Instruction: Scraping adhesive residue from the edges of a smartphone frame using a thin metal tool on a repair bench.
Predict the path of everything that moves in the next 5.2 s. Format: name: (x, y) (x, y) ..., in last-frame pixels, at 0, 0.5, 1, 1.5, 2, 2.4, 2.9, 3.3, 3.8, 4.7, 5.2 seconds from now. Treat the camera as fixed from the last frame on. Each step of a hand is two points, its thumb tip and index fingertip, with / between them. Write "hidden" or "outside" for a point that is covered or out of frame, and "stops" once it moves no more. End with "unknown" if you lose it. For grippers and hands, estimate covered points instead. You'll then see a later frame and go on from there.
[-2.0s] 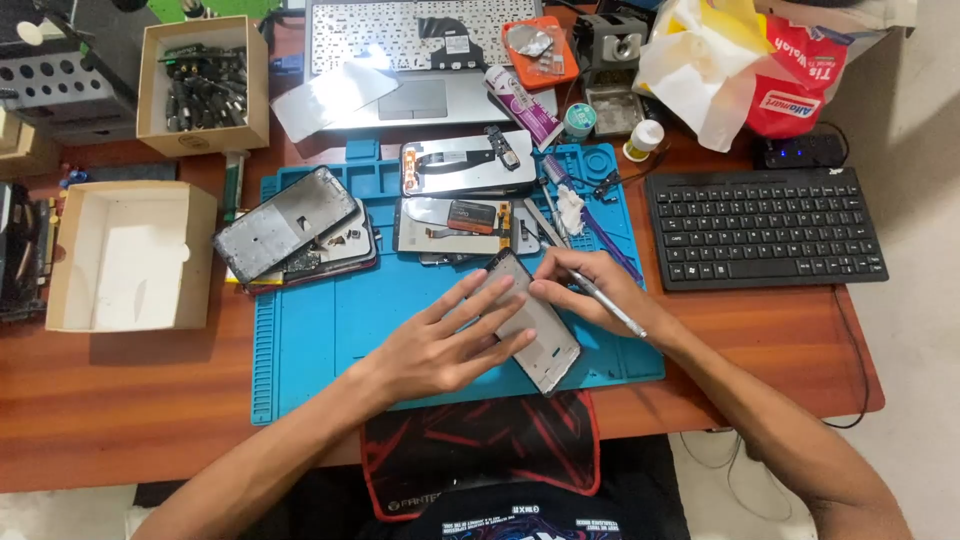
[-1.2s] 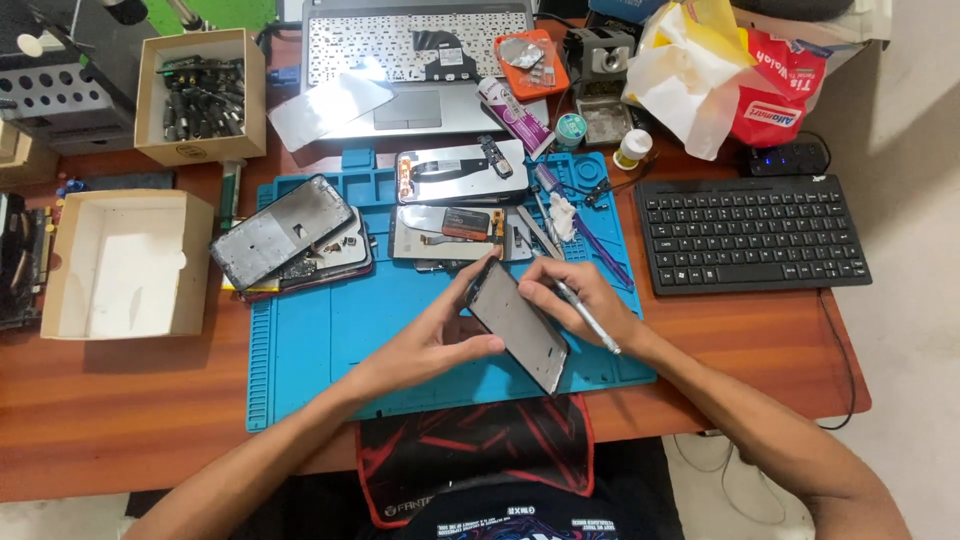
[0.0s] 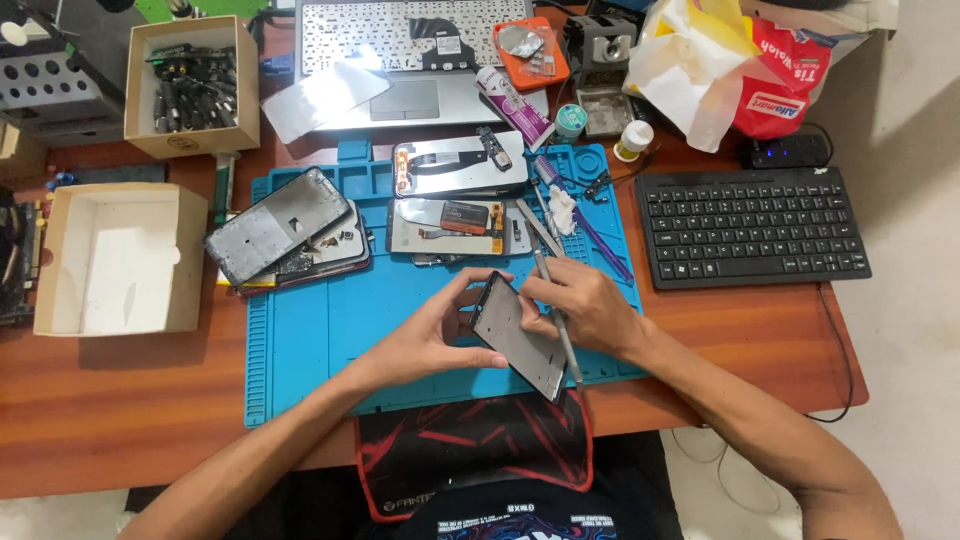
thin metal scraping tool: (558, 315) (559, 315) (582, 310) (581, 314) (564, 316) (561, 318) (557, 318) (564, 312) (567, 321) (565, 319) (559, 309)
right hand: (513, 305)/(527, 303) (517, 310)/(534, 308) (537, 286)/(539, 283) (518, 301)/(517, 298) (527, 303)/(534, 303) (525, 311)/(535, 310) (524, 314)/(537, 314) (529, 305)/(534, 296) (522, 299)/(515, 286) (522, 309)/(517, 299) (523, 301)/(520, 296)

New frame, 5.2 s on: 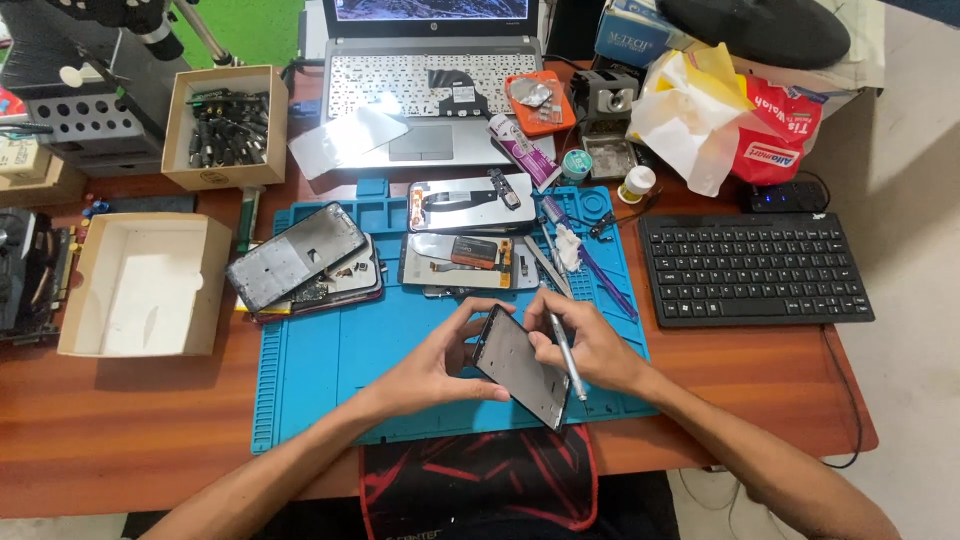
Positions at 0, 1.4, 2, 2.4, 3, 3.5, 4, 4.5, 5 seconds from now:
gray smartphone frame with black rim: (521, 366) (495, 351) (462, 338) (472, 352) (472, 351) (473, 355) (476, 357) stops
thin metal scraping tool: (564, 343) (585, 343) (577, 349) (569, 362) (564, 373) (556, 371) stops
left hand: (507, 402)/(516, 311) (486, 361)/(491, 288) (465, 311)/(481, 296) (483, 333)/(468, 293) (484, 331)/(464, 294) (480, 336)/(478, 303) (489, 342)/(482, 297) (491, 339)/(490, 308) (486, 337)/(486, 312)
right hand: (529, 335)/(526, 330) (544, 318)/(522, 319) (533, 317)/(521, 303) (523, 333)/(520, 326) (512, 344)/(513, 340) stops

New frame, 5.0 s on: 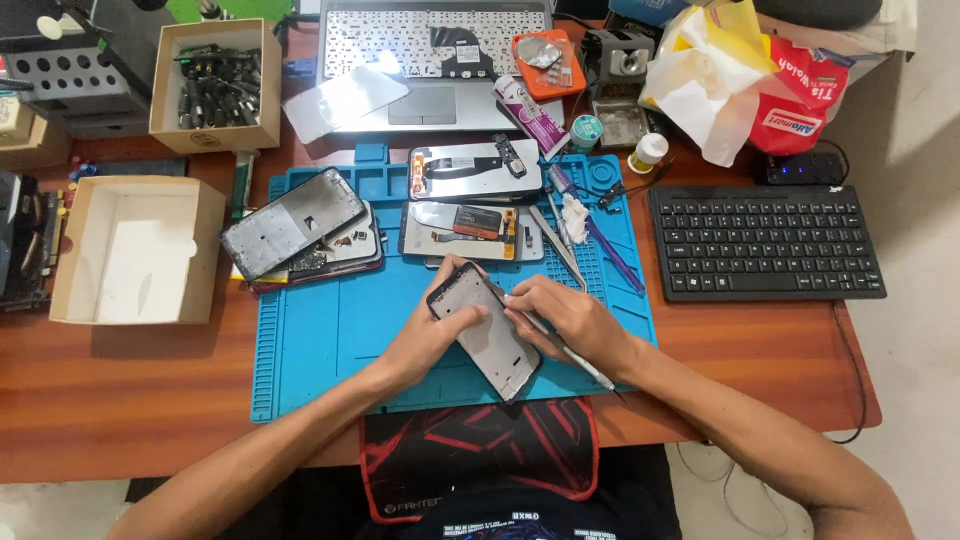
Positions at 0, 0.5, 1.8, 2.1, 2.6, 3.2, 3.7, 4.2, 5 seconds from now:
right hand: (510, 313)/(511, 310) (508, 313)/(514, 309) (522, 318)/(517, 311) (520, 317)/(516, 311) (511, 309)/(505, 303) (506, 303)/(506, 303) (520, 327)/(535, 331) (522, 320)/(530, 326) (515, 333)/(530, 334)

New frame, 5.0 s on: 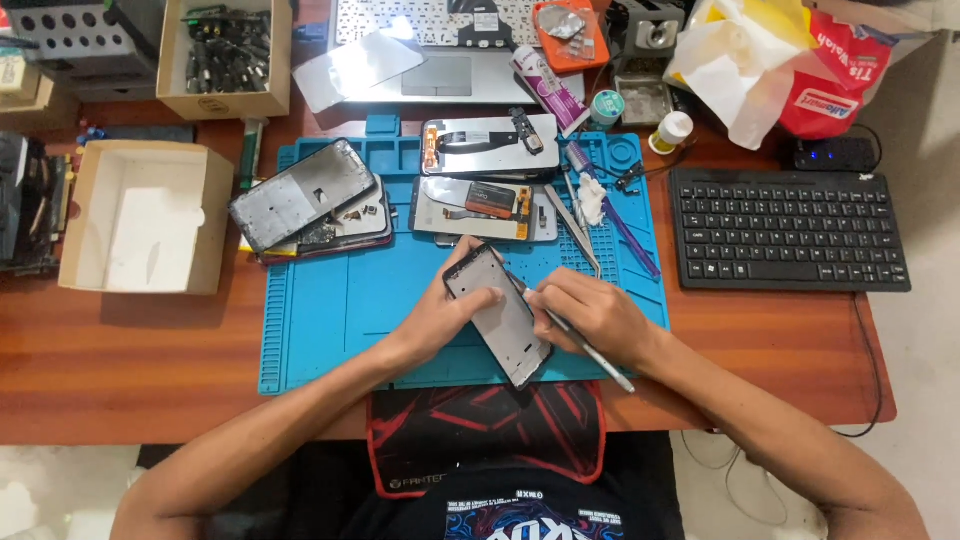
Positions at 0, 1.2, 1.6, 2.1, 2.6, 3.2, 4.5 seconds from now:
right hand: (527, 314)/(541, 316) (525, 315)/(536, 309) (521, 306)/(534, 307) (526, 314)/(543, 316) (517, 294)/(524, 297) (517, 294)/(525, 296) (545, 277)/(541, 264)

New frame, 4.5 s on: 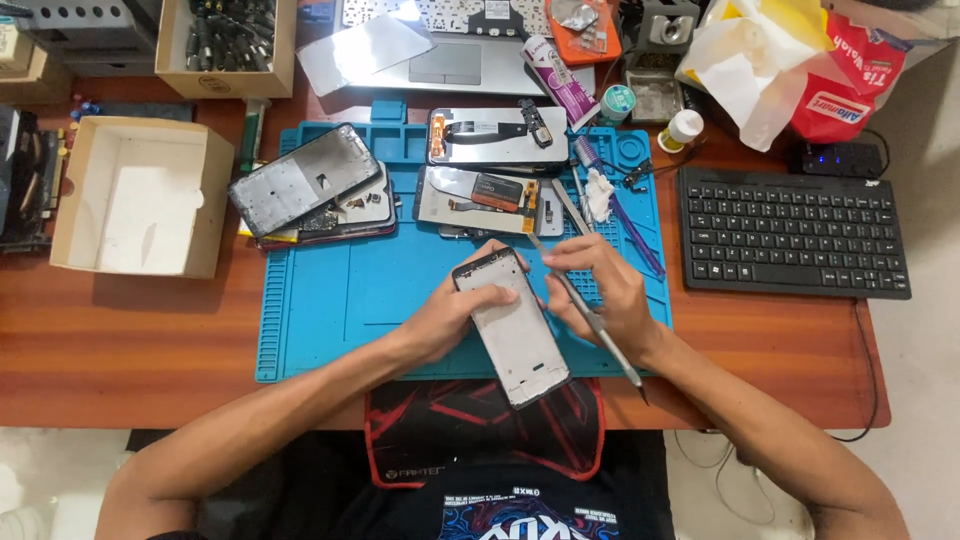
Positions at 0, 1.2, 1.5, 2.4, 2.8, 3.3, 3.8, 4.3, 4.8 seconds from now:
right hand: (552, 272)/(548, 259) (529, 291)/(533, 286) (528, 286)/(532, 286) (535, 293)/(537, 283) (536, 293)/(537, 288) (534, 296)/(536, 291) (536, 298)/(535, 289) (536, 298)/(536, 290) (532, 301)/(544, 295)

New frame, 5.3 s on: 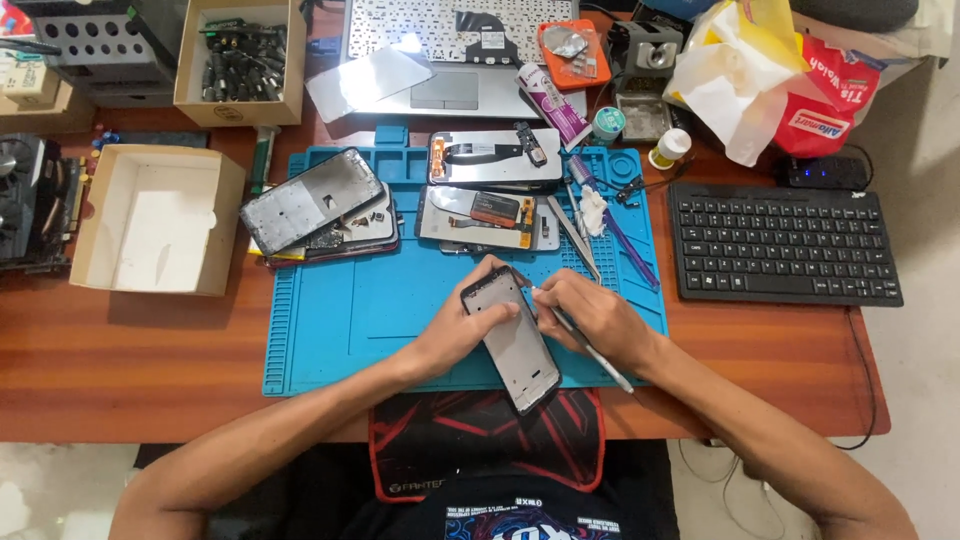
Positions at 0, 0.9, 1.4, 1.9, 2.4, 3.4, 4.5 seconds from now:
gray smartphone frame with black rim: (510, 341) (506, 341) (505, 337) (506, 338) (501, 347) (497, 356) (500, 362)
thin metal scraping tool: (578, 336) (579, 332) (577, 337) (583, 338) (586, 339) (602, 322) (567, 331)
left hand: (522, 308)/(525, 282) (518, 307)/(523, 285) (512, 302)/(516, 286) (515, 303)/(519, 288) (511, 312)/(515, 297) (532, 336)/(536, 321) (517, 343)/(538, 344)
right hand: (532, 312)/(550, 314) (532, 301)/(539, 308) (532, 315)/(533, 306) (533, 307)/(532, 298) (531, 311)/(539, 308) (529, 293)/(532, 293) (528, 301)/(539, 296)

